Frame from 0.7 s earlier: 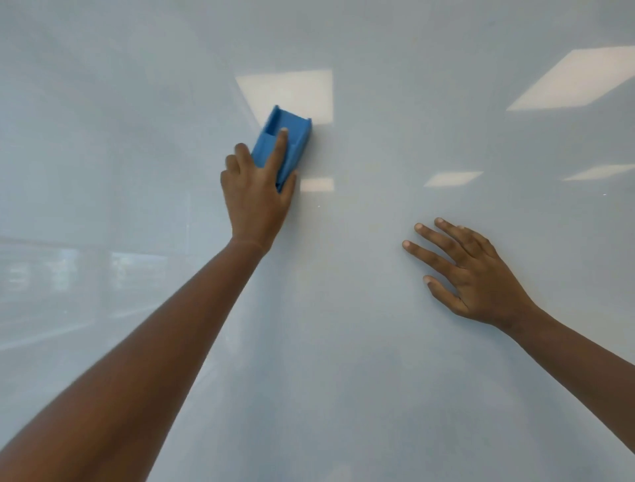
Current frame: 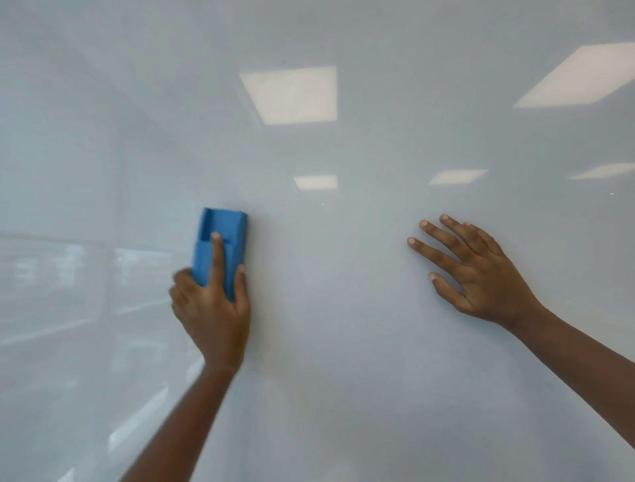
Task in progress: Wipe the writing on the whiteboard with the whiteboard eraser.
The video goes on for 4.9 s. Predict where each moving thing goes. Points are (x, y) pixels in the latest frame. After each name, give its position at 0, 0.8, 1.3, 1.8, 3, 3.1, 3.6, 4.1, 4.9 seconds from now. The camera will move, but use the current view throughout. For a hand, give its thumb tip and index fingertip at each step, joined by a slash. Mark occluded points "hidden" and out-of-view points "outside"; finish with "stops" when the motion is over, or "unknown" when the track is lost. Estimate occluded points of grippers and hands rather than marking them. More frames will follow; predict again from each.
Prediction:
blue whiteboard eraser: (219, 252) (254, 223) (309, 298) (311, 316) (461, 261) (480, 186) (317, 134) (512, 231) (404, 357)
left hand: (238, 266)/(216, 239) (263, 245)/(250, 214) (311, 319)/(302, 287) (322, 329)/(293, 283) (289, 220)/(274, 185) (286, 218)/(273, 183) (277, 225)/(271, 185) (275, 247)/(267, 212) (280, 302)/(269, 266)
right hand: (433, 266)/(415, 235) (432, 267)/(413, 236) (364, 297)/(355, 240) (325, 328)/(327, 291) (468, 274)/(471, 243) (475, 222)/(492, 173) (328, 159)/(323, 106) (489, 261)/(532, 228) (402, 393)/(425, 353)

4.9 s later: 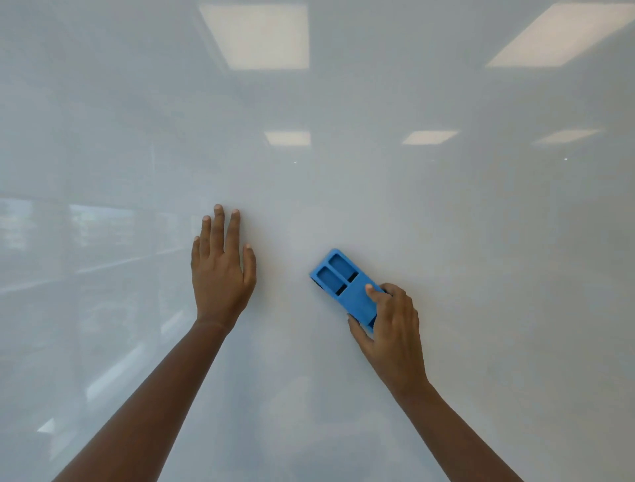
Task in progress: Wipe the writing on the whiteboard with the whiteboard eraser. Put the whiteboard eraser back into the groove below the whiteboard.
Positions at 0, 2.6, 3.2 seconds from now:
blue whiteboard eraser: (353, 291) outside outside
left hand: (243, 246)/(232, 213) (289, 266)/(277, 231) (289, 267)/(276, 232)
right hand: (350, 321)/(370, 286) outside outside

